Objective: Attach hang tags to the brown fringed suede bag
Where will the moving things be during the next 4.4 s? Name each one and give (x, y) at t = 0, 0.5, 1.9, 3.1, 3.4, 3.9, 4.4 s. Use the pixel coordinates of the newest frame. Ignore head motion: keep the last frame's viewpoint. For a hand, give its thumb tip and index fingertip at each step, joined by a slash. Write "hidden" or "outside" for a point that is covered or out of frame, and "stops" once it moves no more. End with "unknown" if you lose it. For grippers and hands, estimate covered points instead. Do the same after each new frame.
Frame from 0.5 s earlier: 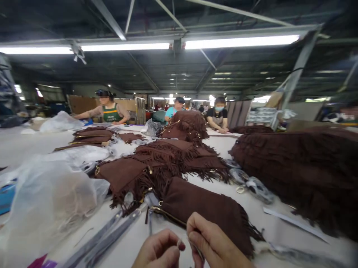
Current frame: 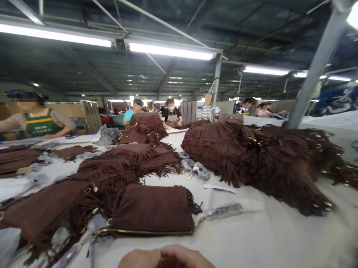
brown fringed suede bag: (152, 211) (152, 211) (149, 213) (149, 214) (147, 214) (146, 208) (143, 210)

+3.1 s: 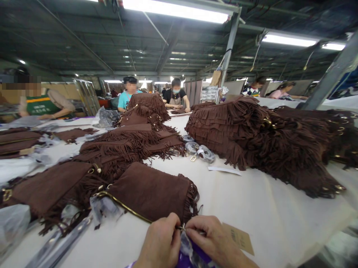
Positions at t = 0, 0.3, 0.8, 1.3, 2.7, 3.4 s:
brown fringed suede bag: (154, 194) (152, 193) (150, 189) (148, 190) stops
brown kraft hang tag with string: (239, 238) (239, 239) hidden hidden hidden (195, 225)
left hand: (173, 232)/(179, 234) (172, 228)/(178, 233) (166, 207)/(165, 216) (176, 216)/(176, 219) (172, 215)/(172, 224) (165, 219)/(162, 218)
right hand: (189, 230)/(186, 240) (187, 231)/(183, 241) (179, 218)/(177, 226) (175, 217)/(177, 227) (177, 212)/(183, 221) (191, 208)/(186, 206)

